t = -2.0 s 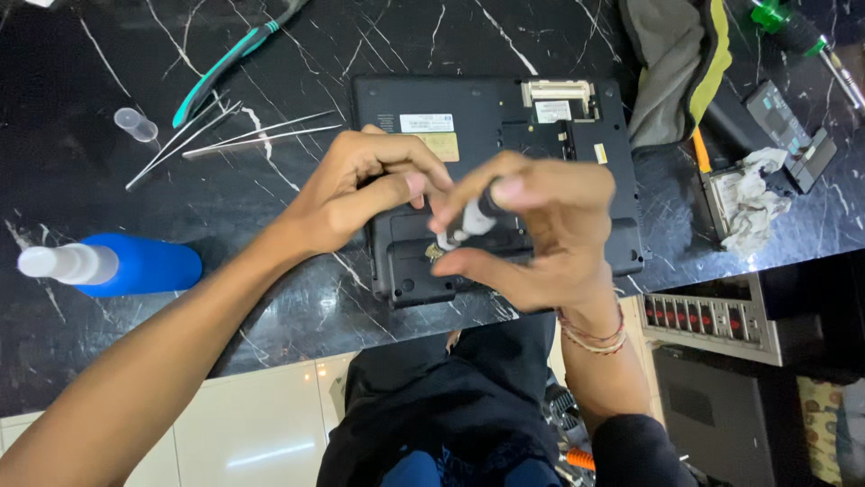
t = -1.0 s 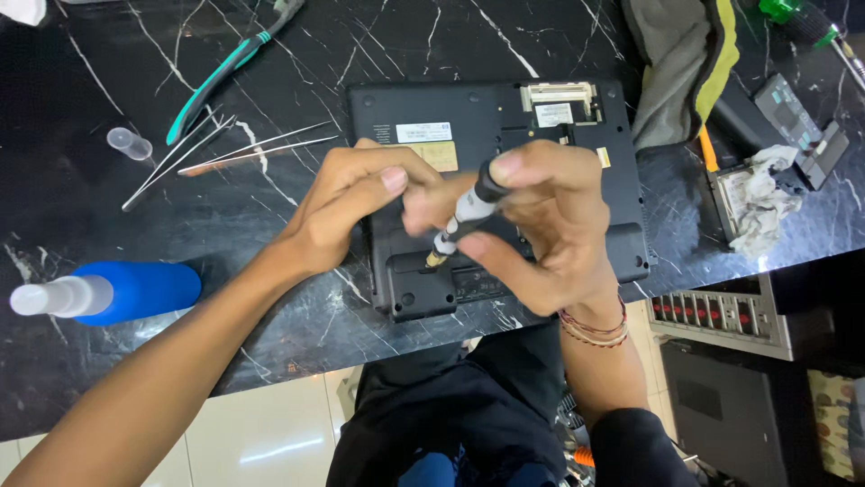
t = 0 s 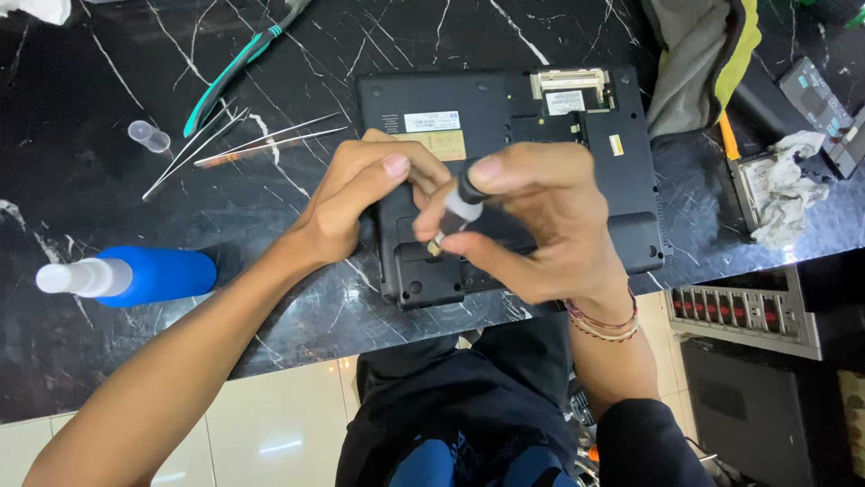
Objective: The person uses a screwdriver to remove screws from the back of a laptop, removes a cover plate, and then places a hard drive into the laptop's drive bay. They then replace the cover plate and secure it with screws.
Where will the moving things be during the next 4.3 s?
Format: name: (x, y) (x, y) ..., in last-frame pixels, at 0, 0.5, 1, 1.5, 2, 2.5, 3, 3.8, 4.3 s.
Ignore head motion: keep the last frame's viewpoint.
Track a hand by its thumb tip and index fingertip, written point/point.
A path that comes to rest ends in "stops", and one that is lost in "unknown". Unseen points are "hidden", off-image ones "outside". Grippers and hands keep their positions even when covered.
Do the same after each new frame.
black and grey precision screwdriver: (459, 208) (465, 203) (470, 217) (453, 239) (448, 226) (465, 211) (537, 188) (608, 206) (659, 223)
left hand: (407, 161)/(450, 190) (408, 166)/(450, 211) (410, 167)/(453, 206) (409, 170)/(456, 206) (412, 171)/(453, 204) (415, 176)/(451, 199) (458, 194)/(464, 180) (614, 162)/(624, 150) (692, 187)/(706, 137)
right hand: (447, 241)/(484, 175) (463, 228)/(488, 163) (427, 260)/(494, 186) (433, 270)/(464, 236) (442, 253)/(461, 213) (450, 249)/(491, 186) (559, 191)/(657, 198) (645, 234)/(629, 208) (680, 250)/(686, 229)

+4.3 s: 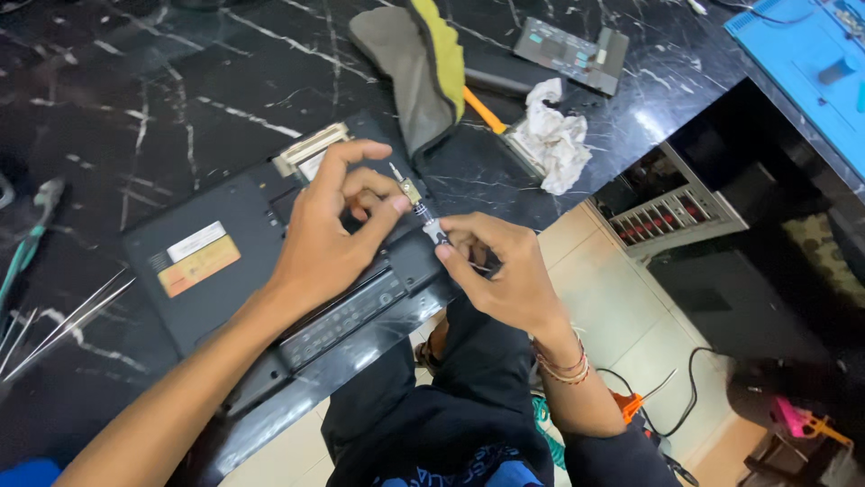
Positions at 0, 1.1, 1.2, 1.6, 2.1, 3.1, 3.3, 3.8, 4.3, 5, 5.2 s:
black and grey precision screwdriver: (431, 227) (533, 138) (451, 223) stops
black L-shaped laptop cover plate: (572, 55) (572, 55) (572, 55) (572, 55) (572, 61) (592, 64) (601, 73) (562, 135) (383, 215) (351, 196) (348, 170)
left hand: (401, 202)/(388, 159) (462, 196)/(473, 168) (464, 195)/(473, 175) (532, 188)/(540, 166) (565, 76)/(564, 62) (570, 60)/(566, 38) (575, 72)/(571, 51) (496, 144)/(509, 123) (298, 269)/(280, 213) (247, 243)/(253, 220) (250, 216)/(266, 200)
right hand: (441, 248)/(437, 228) (532, 197)/(512, 207) (529, 205)/(522, 203) (559, 199)/(563, 191) (639, 60)/(641, 53) (655, 77)/(661, 73) (666, 84)/(670, 79) (637, 146)/(642, 145) (450, 212)/(453, 187) (411, 174)/(412, 143) (410, 149)/(418, 103)

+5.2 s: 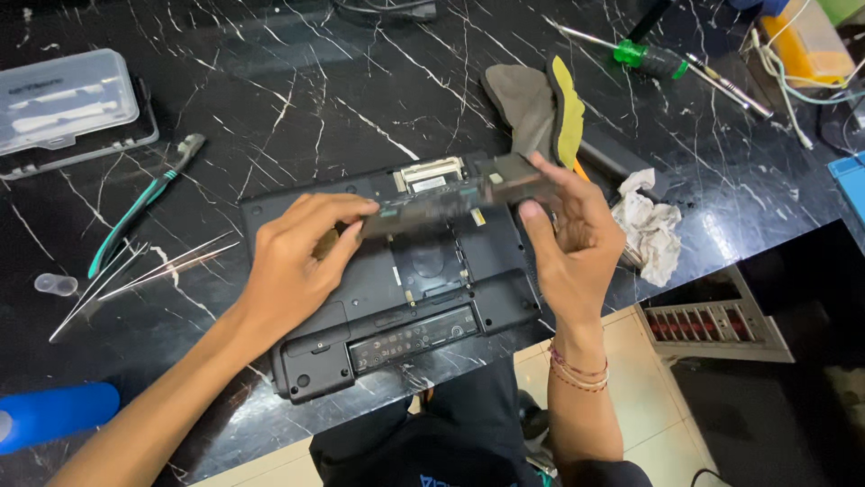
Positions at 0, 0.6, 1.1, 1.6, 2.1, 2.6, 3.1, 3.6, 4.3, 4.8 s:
black L-shaped laptop cover plate: (449, 200) (427, 171) (428, 180) (442, 211) (424, 171) (442, 192) (372, 233) (323, 253) (308, 234) (308, 234)
left hand: (358, 219)/(378, 210) (346, 209)/(359, 205) (352, 216)/(361, 221) (395, 202)/(403, 170) (392, 187)/(390, 169) (412, 220)/(413, 197) (359, 274)/(335, 216) (317, 277)/(300, 247) (335, 284)/(342, 292) (487, 290)/(496, 295)
right hand: (521, 202)/(543, 164) (502, 211)/(514, 174) (501, 219)/(511, 175) (512, 206)/(512, 163) (481, 200)/(500, 147) (479, 206)/(480, 167) (393, 279)/(390, 216) (342, 297)/(337, 257) (375, 279)/(372, 283) (518, 288)/(517, 278)

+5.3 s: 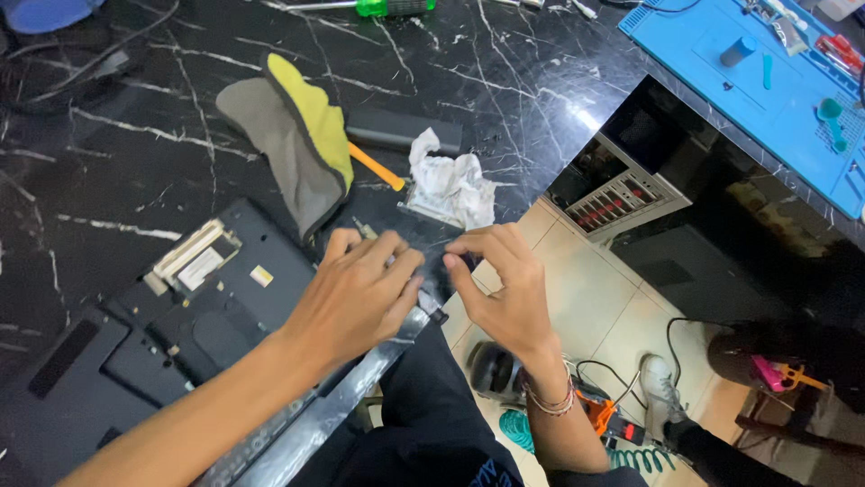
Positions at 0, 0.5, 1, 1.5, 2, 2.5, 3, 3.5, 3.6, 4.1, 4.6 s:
laptop hard drive in metal caddy: (432, 206) (447, 202) (440, 215) (442, 221) (447, 264) (388, 333) (232, 376) (189, 352) (187, 345) (178, 343) (196, 324)
crumpled white tissue: (451, 181) (470, 169) (483, 176) stops
left hand: (417, 272)/(418, 270) (422, 237)/(433, 220) (428, 249)/(421, 236) (423, 252)/(432, 198) (420, 296)/(437, 233) (361, 374)/(359, 307) (192, 445)/(119, 369) (172, 413)/(104, 348) (160, 406)/(119, 354) (151, 389)/(135, 374) (212, 427)/(154, 306)
right hand: (449, 256)/(446, 250) (467, 224)/(460, 200) (466, 238)/(473, 218) (459, 243)/(479, 209) (492, 243)/(475, 221) (431, 283)/(426, 294) (294, 339)/(281, 320) (214, 309)/(212, 296) (218, 305)/(212, 291) (180, 322)/(182, 299) (221, 334)/(185, 294)

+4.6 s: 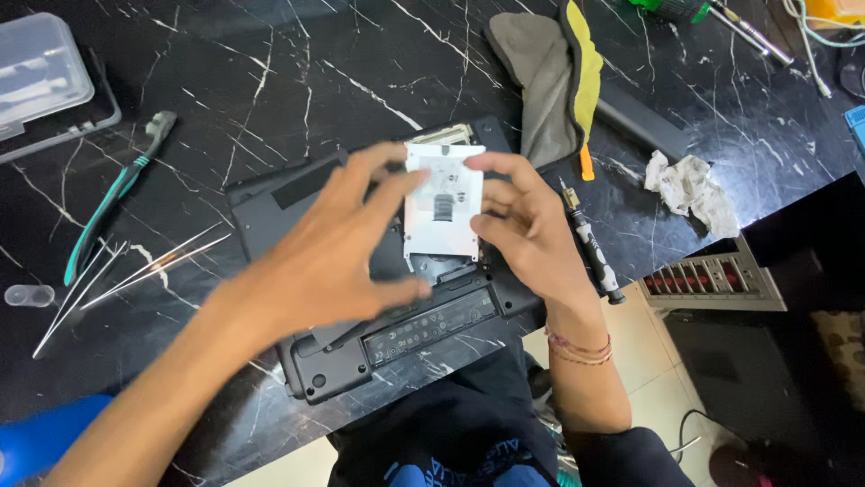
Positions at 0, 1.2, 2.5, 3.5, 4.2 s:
laptop hard drive in metal caddy: (443, 202) (434, 222) (437, 226) stops
left hand: (431, 294)/(423, 170) (428, 228)/(419, 165) (431, 282)/(423, 183) (427, 291)/(429, 200) (431, 277)/(426, 196)
right hand: (470, 219)/(468, 170) (454, 218)/(447, 152) (454, 222)/(446, 169) (453, 224)/(441, 176) (462, 200)/(435, 184)

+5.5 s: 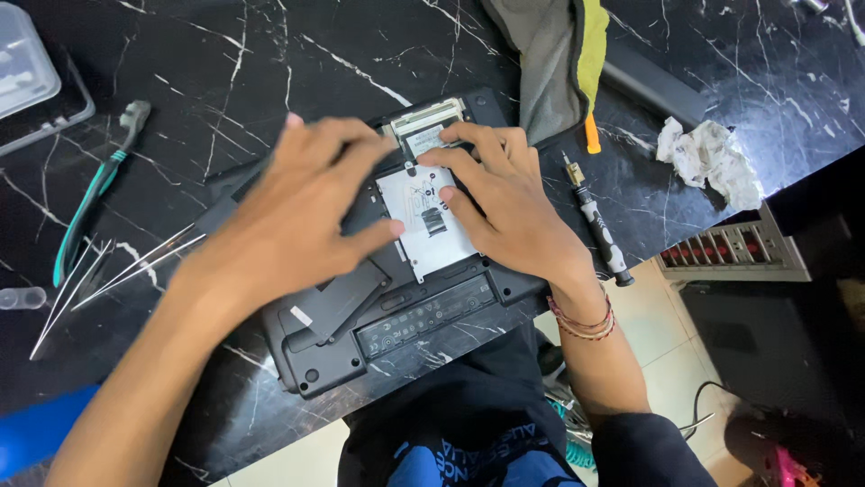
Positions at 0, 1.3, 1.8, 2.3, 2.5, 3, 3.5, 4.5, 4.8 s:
black L-shaped laptop cover plate: (304, 257) (403, 205) (422, 182) (425, 183) (425, 184) (422, 183) (426, 183) (433, 187) (433, 187)
left hand: (401, 234)/(394, 142) (386, 109)/(419, 102) (393, 106)/(407, 97) (399, 111)/(412, 97) (402, 118)/(413, 102) (398, 112)/(414, 104) (407, 128)/(414, 113) (426, 286)/(421, 128) (423, 281)/(420, 123)
right hand: (449, 187)/(421, 164) (427, 216)/(425, 187) (447, 191)/(443, 165) (446, 196)/(445, 171) (440, 198)/(443, 178) (458, 244)/(441, 188) (465, 257)/(446, 191) (485, 163)/(468, 124) (484, 165)/(466, 124)

